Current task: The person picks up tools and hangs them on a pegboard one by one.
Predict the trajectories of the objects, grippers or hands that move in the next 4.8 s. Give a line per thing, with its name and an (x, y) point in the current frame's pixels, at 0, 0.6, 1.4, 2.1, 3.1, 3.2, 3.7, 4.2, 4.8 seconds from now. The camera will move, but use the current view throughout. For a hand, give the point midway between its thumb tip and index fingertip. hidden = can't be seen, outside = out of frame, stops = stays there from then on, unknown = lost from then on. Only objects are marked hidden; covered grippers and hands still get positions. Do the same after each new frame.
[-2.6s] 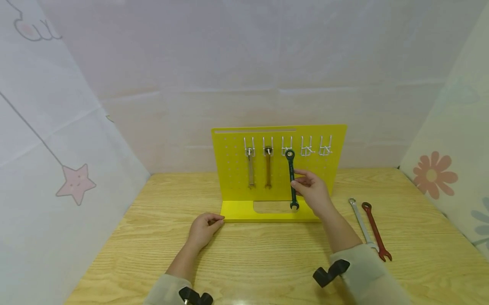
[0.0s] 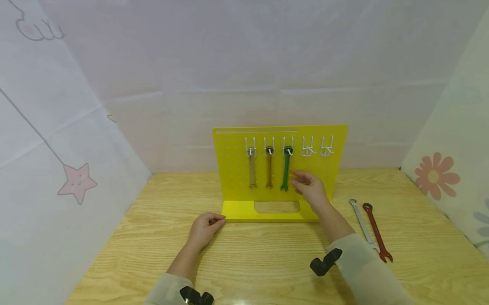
right hand: (286, 177) (295, 182) (318, 194) (345, 204) (370, 213) (370, 215) (369, 219) (368, 222) (368, 223)

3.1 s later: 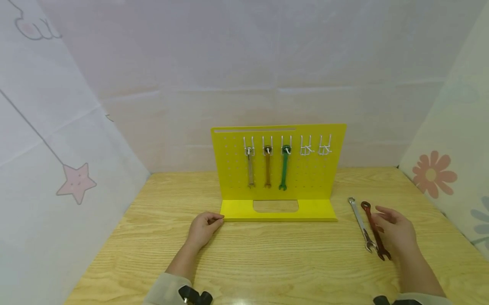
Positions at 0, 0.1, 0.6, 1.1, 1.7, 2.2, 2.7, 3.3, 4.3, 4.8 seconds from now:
red wrench: (375, 231) (375, 231) (375, 231) (375, 231) (373, 231) (375, 231) (378, 223) (373, 212) (349, 197) (335, 189)
right hand: (367, 211) (368, 213) (366, 217) (365, 220) (365, 221) (365, 221) (368, 213) (366, 200) (343, 187) (330, 180)

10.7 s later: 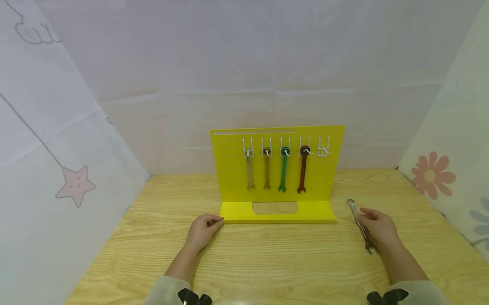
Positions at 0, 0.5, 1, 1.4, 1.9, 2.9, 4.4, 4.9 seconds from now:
large silver wrench: (361, 226) (361, 226) (361, 225) (365, 223) (358, 214) (341, 191) (324, 177) (323, 173)
right hand: (352, 212) (350, 216) (351, 216) (353, 214) (349, 203) (337, 179) (320, 166) (319, 168)

